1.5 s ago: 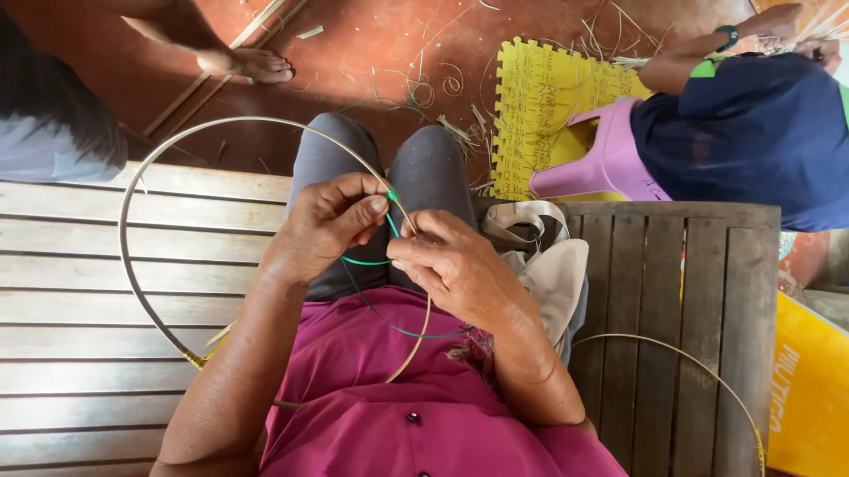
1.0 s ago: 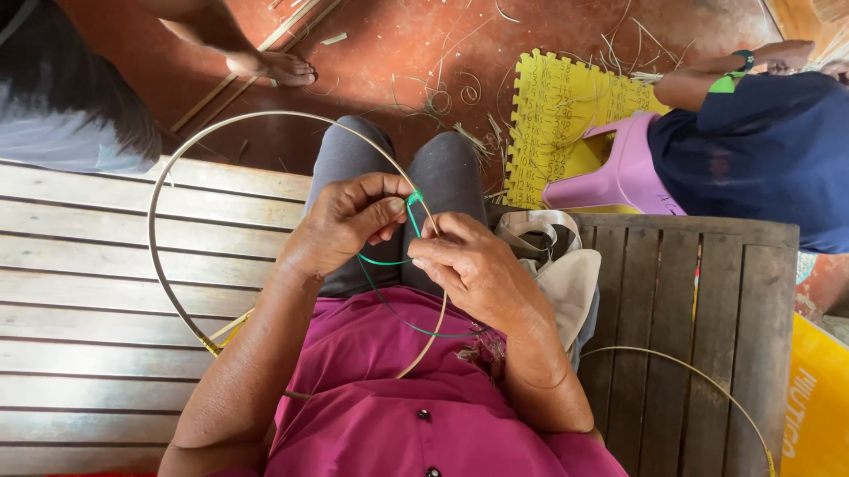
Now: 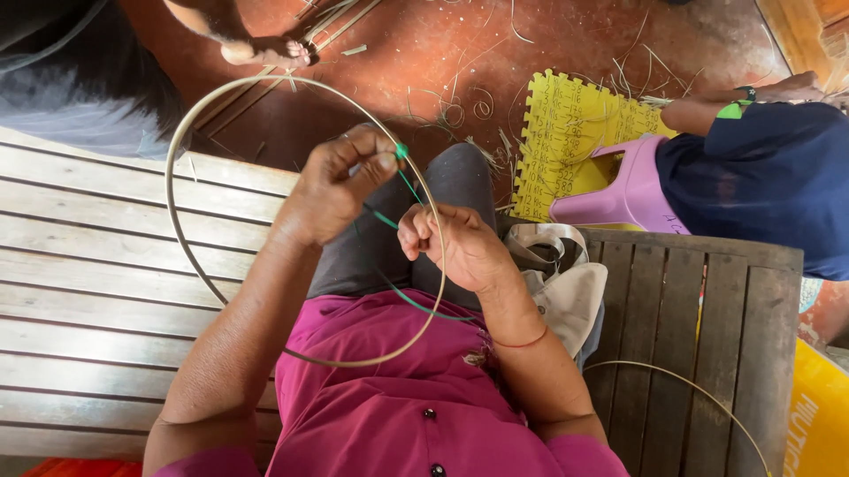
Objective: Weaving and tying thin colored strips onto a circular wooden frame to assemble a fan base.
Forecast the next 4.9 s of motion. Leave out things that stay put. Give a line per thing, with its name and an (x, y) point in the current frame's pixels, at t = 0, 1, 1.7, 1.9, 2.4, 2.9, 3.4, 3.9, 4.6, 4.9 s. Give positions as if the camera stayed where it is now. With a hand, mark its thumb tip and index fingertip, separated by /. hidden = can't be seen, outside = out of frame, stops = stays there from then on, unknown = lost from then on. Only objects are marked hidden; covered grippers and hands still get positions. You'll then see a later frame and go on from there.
round bamboo hoop frame with attached stick: (305, 221) (258, 244) (304, 241) (311, 239) (328, 247) (332, 249) (338, 250) (338, 249) (332, 240) (347, 244)
left hand: (395, 157)/(398, 165) (294, 135)/(290, 155) (397, 177)/(399, 188) (401, 174)/(403, 184) (400, 173)/(404, 179) (403, 176)/(404, 183) (412, 176)/(412, 182) (405, 177)/(411, 171) (404, 181)/(407, 192) (433, 208)/(438, 210)
right hand: (430, 218)/(423, 238) (616, 262)/(620, 268) (457, 237)/(446, 210) (434, 226)/(426, 213) (430, 210)/(426, 206) (433, 211)/(427, 206) (418, 194)/(421, 186) (408, 189)/(411, 178) (420, 188)/(416, 187) (408, 157)/(405, 158)

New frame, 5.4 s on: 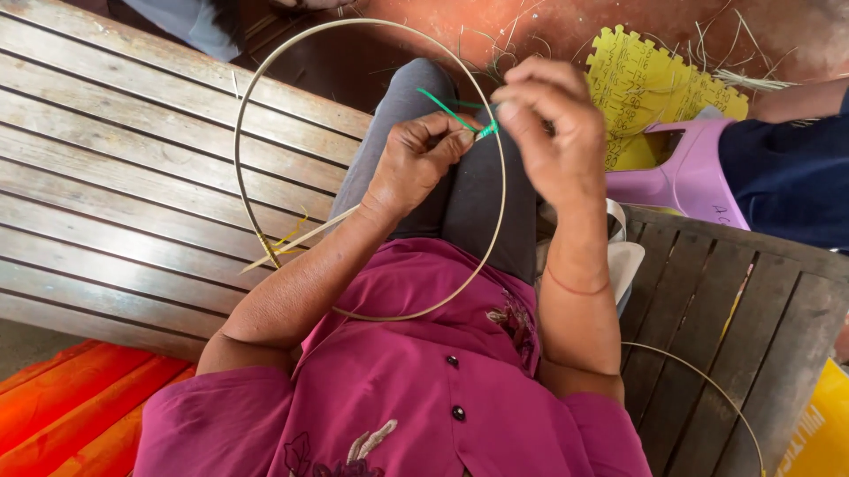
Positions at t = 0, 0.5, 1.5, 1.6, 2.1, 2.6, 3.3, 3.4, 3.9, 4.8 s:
round bamboo hoop frame with attached stick: (370, 170) (352, 153) (232, 150) (222, 150) (376, 189) (369, 187) (377, 190) (370, 185) (383, 157) hidden
thin green strip: (458, 118) (470, 113) (450, 131) (439, 118) (499, 237) (512, 176) (521, 158) (496, 137) (459, 123) (497, 191)
left hand: (471, 135)/(478, 139) (456, 106)/(473, 108) (249, 46)/(258, 47) (234, 30)/(235, 40) (503, 194)/(519, 196) (505, 178)/(516, 172) (495, 157)/(495, 151) (479, 144)/(484, 141) (465, 130)/(475, 126) unknown
right hand: (506, 101)/(496, 97) (475, 145)/(467, 141) (702, 239)/(696, 228) (629, 233)/(615, 239) (492, 201)/(478, 224) (510, 187)/(505, 183) (508, 111)/(520, 93) (543, 114)/(555, 92) (491, 135)/(485, 120) (680, 263)/(675, 250)

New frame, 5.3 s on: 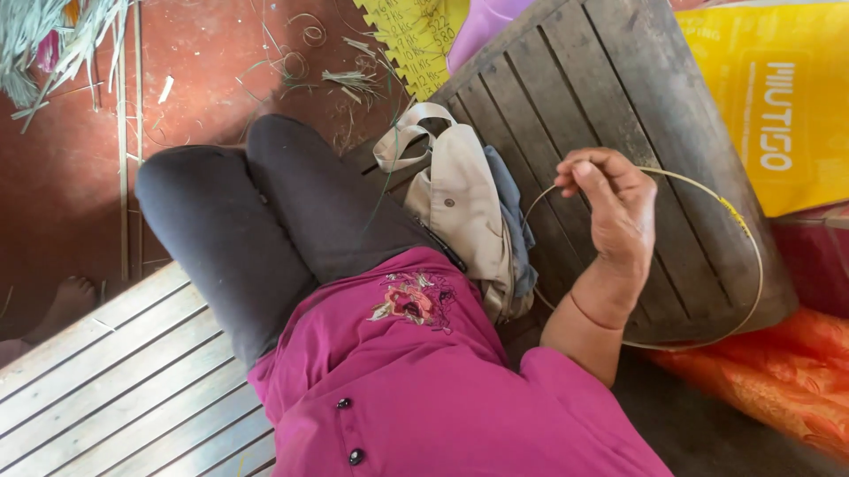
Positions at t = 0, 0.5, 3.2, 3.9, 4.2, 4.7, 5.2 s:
round bamboo hoop frame with attached stick: hidden hidden outside outside (7, 433) outside (3, 423)
thin green strip: (385, 186) hidden (23, 362) outside (84, 303) (12, 322) (68, 298)
loose thin bamboo stick: hidden hidden hidden (176, 90) (170, 146) (131, 53) (253, 10)

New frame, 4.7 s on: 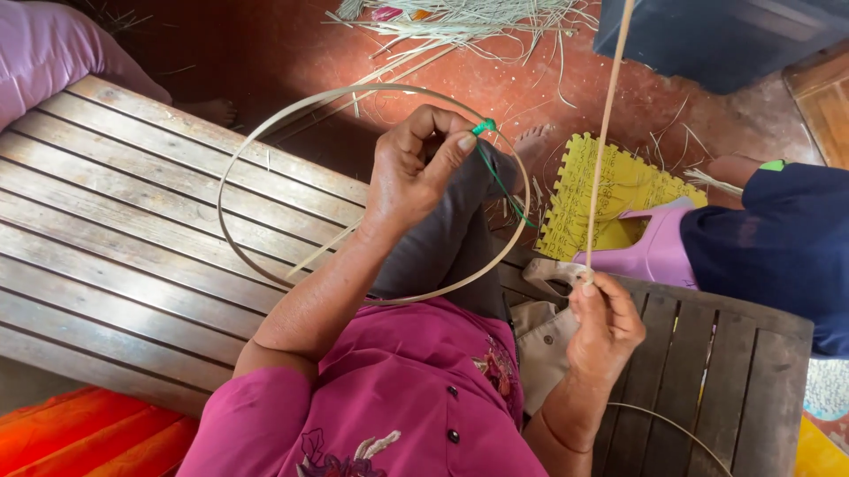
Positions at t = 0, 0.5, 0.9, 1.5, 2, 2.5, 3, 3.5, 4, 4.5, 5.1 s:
round bamboo hoop frame with attached stick: (374, 193) (376, 194) (311, 211) (346, 196) (460, 233) (408, 164) (268, 140) (448, 247) stops
thin green strip: (497, 179) (494, 188) (409, 163) (464, 192) (552, 274) (549, 229) (496, 184) (545, 253) (554, 256) (556, 222) (571, 231)
loose thin bamboo stick: (604, 133) (624, 159) (552, 292) hidden hidden hidden hidden hidden hidden hidden hidden
left hand: (473, 134)/(471, 138) (460, 135)/(459, 137) (343, 119)/(330, 121) (425, 145)/(413, 144) (555, 218)/(558, 210) (485, 143)/(477, 144) (292, 41)/(287, 49) (540, 208)/(543, 204) (562, 224)/(565, 218) (546, 222)/(553, 220) (563, 231)/(571, 214)
right hand: (584, 285)/(588, 276) (597, 294)/(597, 290) (564, 363)/(555, 365) (581, 338)/(579, 331) (553, 260)/(530, 244) (606, 295)/(594, 295) (742, 360)/(743, 363) (544, 243)/(543, 220) (540, 231)/(540, 232) (547, 233)/(545, 237) (557, 240)/(558, 224)

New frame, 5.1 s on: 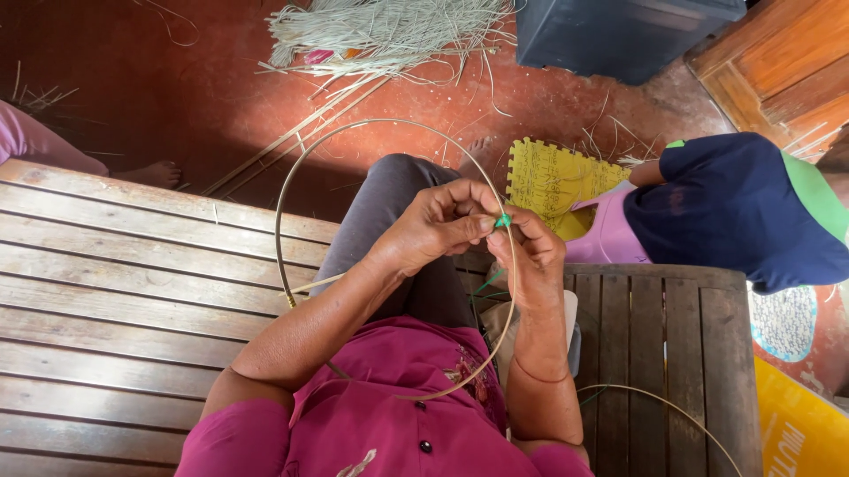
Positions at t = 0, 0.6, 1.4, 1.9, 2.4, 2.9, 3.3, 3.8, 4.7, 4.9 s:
round bamboo hoop frame with attached stick: (397, 258) (458, 188) (615, 194) (578, 186) (594, 173) (554, 179) (581, 166) (529, 135) (584, 188) (558, 208)
thin green strip: (503, 223) (593, 163) (692, 99) (703, 42) (674, 91) (646, 52) (664, 69) (642, 77) (632, 87) (614, 84)
left hand: (493, 224)/(498, 207) (294, 169)/(305, 141) (511, 221)/(525, 201) (537, 183)/(555, 174) (518, 194)/(535, 194) (519, 174)/(516, 190) (523, 178)/(519, 169) (520, 178)/(515, 177) (515, 186)/(511, 185) (513, 174)/(512, 198)
right hand: (493, 234)/(492, 219) (581, 172)/(574, 166) (680, 116)/(652, 105) (695, 66)/(671, 57) (658, 103)/(638, 92) (636, 72)/(622, 63) (643, 89)/(636, 77) (625, 99)/(623, 83) (607, 113)/(604, 96) (593, 113)/(588, 96)

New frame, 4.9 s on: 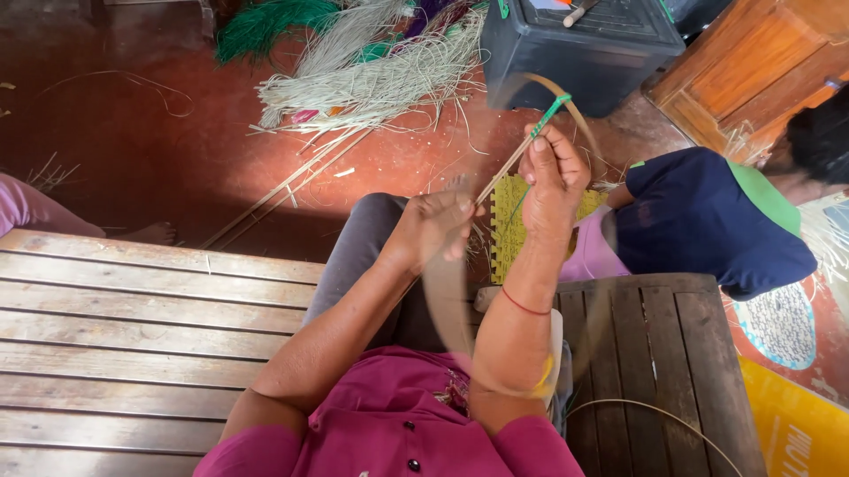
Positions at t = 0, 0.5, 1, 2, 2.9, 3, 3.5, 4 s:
round bamboo hoop frame with attached stick: (517, 225) (547, 218) (536, 219) (446, 218) (427, 136) (457, 147) (440, 137) (424, 127)
thin green strip: (549, 115) (542, 119) (534, 124) (535, 144) (534, 147) (531, 146) (528, 146) (514, 144)
left hand: (472, 199)/(475, 220) (469, 202)/(469, 217) (464, 205)/(466, 216) (419, 231)/(414, 230) (438, 242)/(429, 236) stops
right hand: (536, 141)/(530, 127) (527, 144)/(522, 131) (516, 150)/(509, 136) (520, 158)/(510, 150) (519, 164)/(513, 158) (517, 163)/(510, 155) (510, 168)/(505, 159) (498, 171)/(492, 162)

